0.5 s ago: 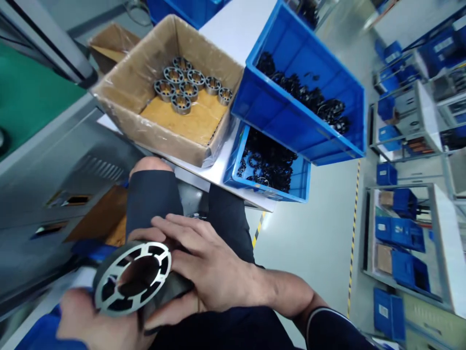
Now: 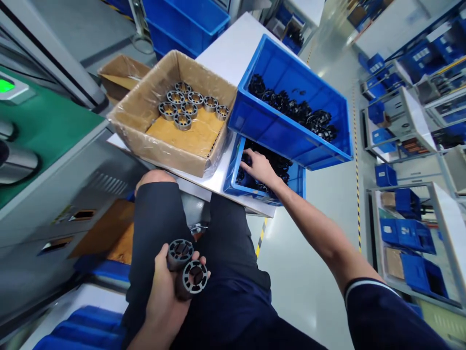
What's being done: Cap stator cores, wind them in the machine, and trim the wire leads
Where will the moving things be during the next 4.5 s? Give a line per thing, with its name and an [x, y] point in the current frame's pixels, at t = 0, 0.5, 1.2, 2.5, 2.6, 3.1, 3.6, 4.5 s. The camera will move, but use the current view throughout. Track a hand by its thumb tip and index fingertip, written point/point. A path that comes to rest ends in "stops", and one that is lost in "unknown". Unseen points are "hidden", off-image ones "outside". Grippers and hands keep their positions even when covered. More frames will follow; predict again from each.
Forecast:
steel stator core: [170, 285] [187, 288] [179, 285] [143, 267] [146, 266] [144, 272] [125, 301] [130, 256]
steel stator core: hidden [179, 258] [170, 254] [152, 309] [153, 309] [153, 314] [152, 307] [149, 296]
black plastic end cap: hidden hidden [264, 164] [167, 257] [168, 258] [165, 262] [155, 287] [150, 247]
black plastic end cap: hidden hidden hidden [183, 250] [183, 251] [181, 255] [194, 247] [179, 275]
right hand: [239, 162]/[242, 154] [237, 160]/[240, 156] [254, 172]/[260, 154] [167, 294]/[181, 235] [169, 293]/[181, 239] [162, 305]/[176, 246] [199, 271]/[198, 227] [184, 304]/[175, 257]

